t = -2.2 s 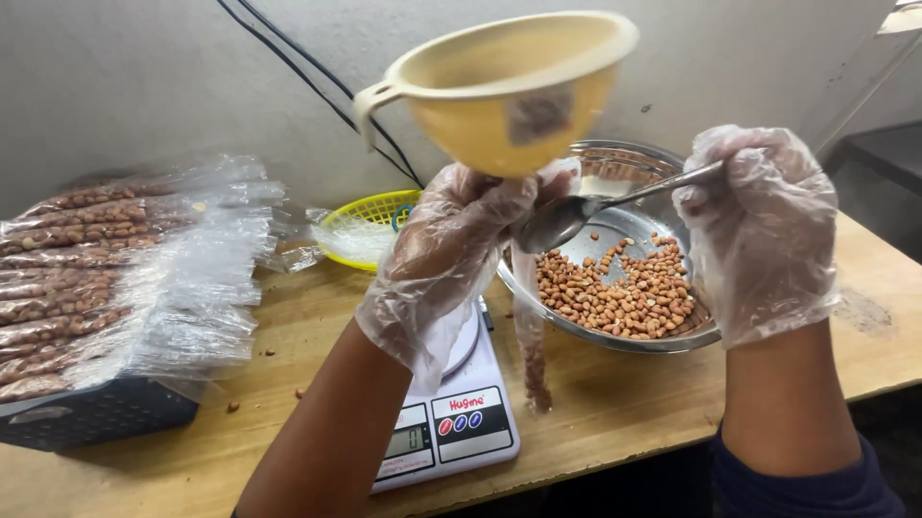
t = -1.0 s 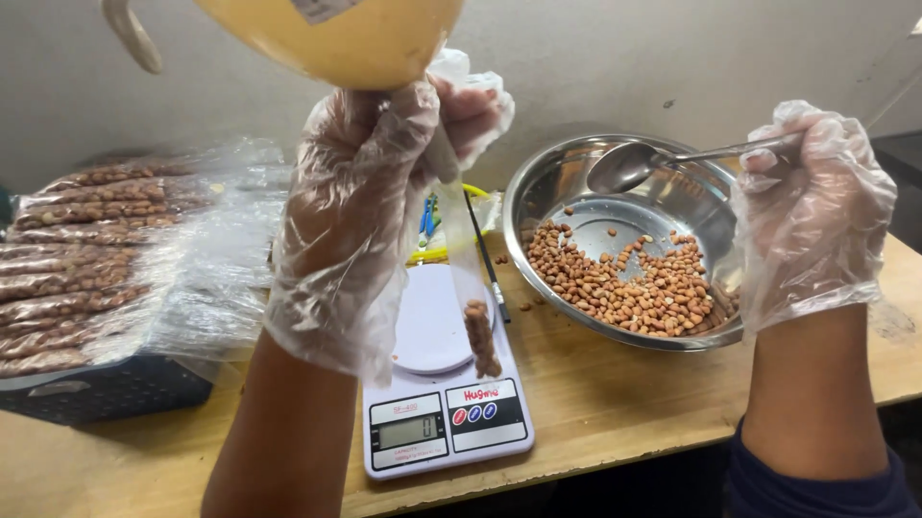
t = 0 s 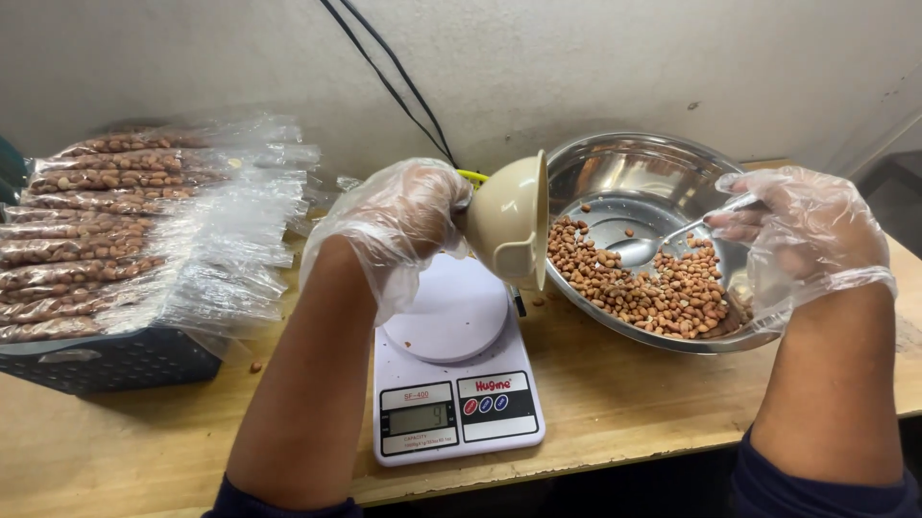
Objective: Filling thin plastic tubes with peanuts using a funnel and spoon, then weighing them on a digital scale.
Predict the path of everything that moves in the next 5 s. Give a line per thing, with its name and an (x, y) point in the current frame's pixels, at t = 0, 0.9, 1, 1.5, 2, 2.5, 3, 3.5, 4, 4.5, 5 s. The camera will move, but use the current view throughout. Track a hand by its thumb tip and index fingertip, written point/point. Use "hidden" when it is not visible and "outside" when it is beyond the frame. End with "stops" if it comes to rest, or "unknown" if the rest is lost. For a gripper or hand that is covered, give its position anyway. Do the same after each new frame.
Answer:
cream plastic funnel: (507, 219) (371, 10) (336, 2) (315, 17) (540, 56) (564, 60) (564, 93) (637, 161) (658, 158) (644, 178) (638, 186)
metal spoon: (674, 235) (738, 113) (733, 116) (702, 137) (715, 146) (728, 154) (740, 162) hidden hidden hidden hidden
thin clear plastic tube with peanuts: hidden (429, 216) (442, 238) (410, 211) (512, 279) (514, 289) (505, 301) (502, 315) (457, 235) (382, 195) (418, 233)
left hand: (470, 230)/(479, 237) (441, 92)/(440, 84) (405, 70)/(420, 53) (386, 47)/(402, 72) (548, 156)/(569, 152) (562, 162)/(581, 143) (551, 184)/(550, 185) (559, 258)/(559, 239) (474, 155)/(478, 145) (381, 80)/(390, 70) (455, 141)/(469, 141)
right hand: (763, 205)/(744, 188) (871, 132)/(843, 125) (865, 130)/(839, 126) (851, 135)/(823, 133) (823, 165)/(803, 191) (786, 158)/(782, 188) (899, 134)/(874, 130) (702, 198)/(710, 184) (723, 171)/(726, 164) (700, 182)/(711, 175) (694, 185)/(698, 180)

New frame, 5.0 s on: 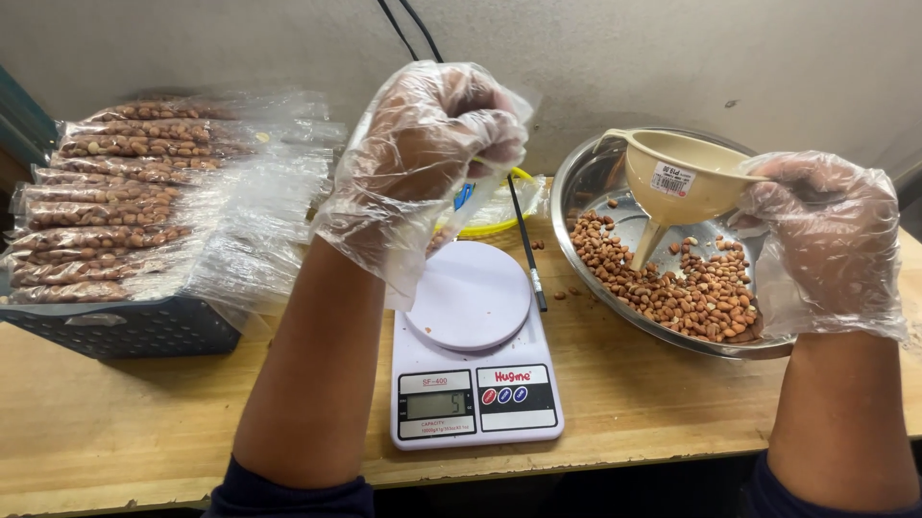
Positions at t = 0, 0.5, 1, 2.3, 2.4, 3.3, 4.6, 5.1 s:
cream plastic funnel: (683, 181) (678, 185) (678, 190) (681, 187) (685, 188) (701, 181) (725, 151) (766, 137)
thin clear plastic tube with peanuts: (461, 216) (524, 295) (524, 295) (524, 295) (524, 295) (465, 292) (487, 263) (514, 265)
left hand: (508, 122)/(522, 123) (540, 164)/(549, 168) (528, 144)/(534, 154) (545, 298)/(515, 283) (522, 244)/(507, 248) (566, 363)/(586, 357) (497, 262)/(506, 231) (516, 275)/(518, 275)
right hand: (745, 183)/(749, 179) (741, 190)/(745, 185) (737, 184)/(741, 184) (743, 183)/(748, 182) (748, 183)/(756, 183) (786, 197)/(770, 198) (794, 231)/(777, 212) (838, 187)/(844, 126)

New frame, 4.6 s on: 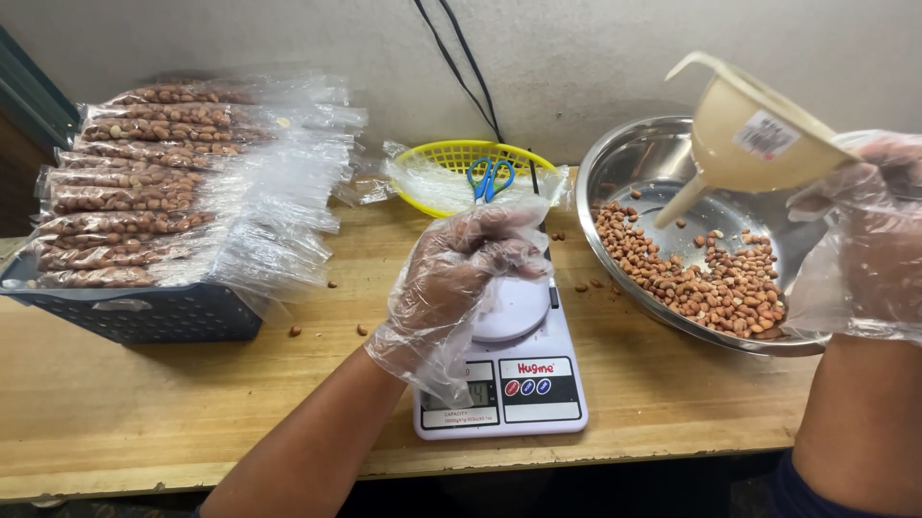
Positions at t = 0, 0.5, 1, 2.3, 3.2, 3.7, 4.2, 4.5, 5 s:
cream plastic funnel: (752, 138) (813, 120) (738, 156) (595, 177) (573, 205) (541, 147) (483, 124) (491, 128) (592, 189)
metal spoon: hidden hidden hidden (721, 196) (715, 163) (753, 67) (628, 225) (610, 216) hidden
thin clear plastic tube with peanuts: (521, 248) (548, 250) (563, 263) hidden hidden (497, 289) (509, 278) (512, 279) (521, 305)
left hand: (528, 247)/(536, 215) (549, 260)/(549, 261) (565, 275)/(563, 274) (562, 259)/(575, 264) (504, 249)/(524, 255) (523, 232)/(536, 209) (491, 213)/(521, 230) (495, 207)/(523, 203) (554, 262)/(573, 267)
right hand: (821, 222)/(804, 202) (893, 173)/(897, 109) (852, 192)/(855, 208) (783, 166)/(763, 163) (815, 122)/(809, 129) outside (761, 149)/(736, 176) (767, 150)/(732, 175) (650, 241)/(661, 175)

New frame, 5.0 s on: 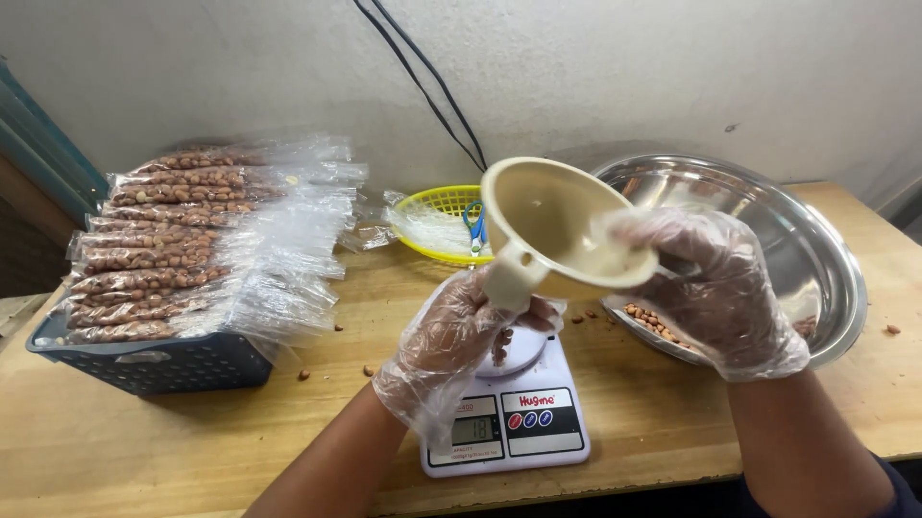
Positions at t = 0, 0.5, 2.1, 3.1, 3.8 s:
cream plastic funnel: (559, 233) (717, 144) (715, 156) (708, 157) (692, 167)
thin clear plastic tube with peanuts: (503, 340) (458, 264) (512, 356) (512, 356) (516, 348)
left hand: (531, 299)/(551, 302) (461, 216)/(487, 207) (434, 239)/(446, 230) (505, 353)/(506, 328) (478, 329)/(478, 315)
right hand: (611, 277)/(615, 220) (734, 195)/(775, 176) (786, 210)/(777, 216) (797, 212)/(756, 200) (727, 203)/(741, 195)

